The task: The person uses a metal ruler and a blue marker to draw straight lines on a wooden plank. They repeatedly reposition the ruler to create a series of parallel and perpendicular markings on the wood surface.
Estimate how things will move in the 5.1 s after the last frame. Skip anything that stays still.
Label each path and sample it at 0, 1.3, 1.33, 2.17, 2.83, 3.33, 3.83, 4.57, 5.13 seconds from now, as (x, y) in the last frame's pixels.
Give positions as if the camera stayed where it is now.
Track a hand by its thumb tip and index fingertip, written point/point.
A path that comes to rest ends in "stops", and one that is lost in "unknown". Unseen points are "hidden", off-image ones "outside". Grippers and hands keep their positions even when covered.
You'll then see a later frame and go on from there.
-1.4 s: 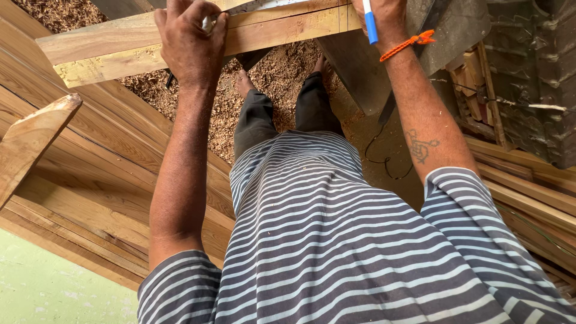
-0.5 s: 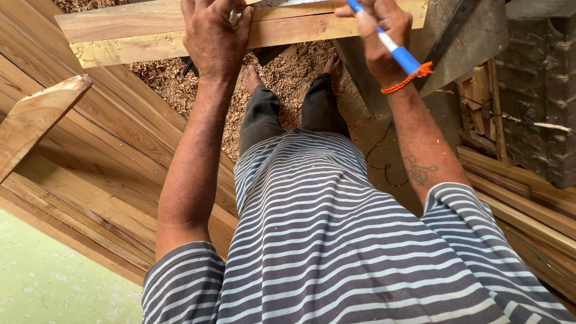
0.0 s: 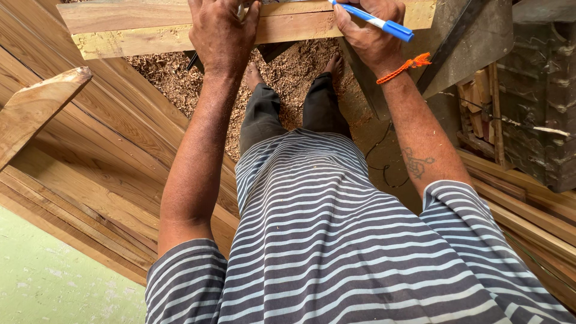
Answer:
blue and white marker: (373, 21) (372, 20) (371, 20) (368, 19) (391, 13) hidden hidden (319, 21) (322, 16)
silver metal ruler: (292, 1) (294, 0) (293, 0) outside outside outside outside outside hidden
left hand: (256, 4)/outside (257, 7)/(246, 3) (258, 7)/(246, 3) (260, 7)/(248, 2) (242, 6)/outside (206, 7)/(190, 5) (212, 10)/(194, 14) (216, 0)/(199, 6) (218, 1)/(199, 5)
right hand: (336, 8)/(347, 0) (339, 10)/(336, 5) (338, 10)/(335, 6) (335, 9)/(330, 4) outside unknown

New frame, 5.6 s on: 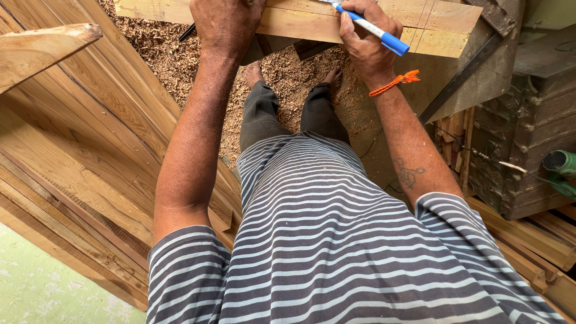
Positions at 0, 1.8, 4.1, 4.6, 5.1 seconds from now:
blue and white marker: (371, 29) (395, 28) (378, 24) (377, 22) (385, 19)
right hand: (341, 13)/(342, 9) outside outside outside/(364, 0) outside/(377, 4)

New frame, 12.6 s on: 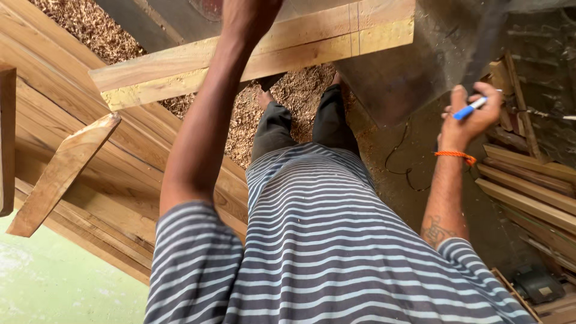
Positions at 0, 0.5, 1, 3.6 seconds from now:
blue and white marker: (474, 105) (315, 116) (337, 67) (308, 25)
dark metal try square: (487, 40) (291, 66) (285, 73) (273, 67)
right hand: (457, 90)/(474, 87) (295, 104)/(308, 95) (317, 53)/(314, 48) (279, 35)/(279, 32)

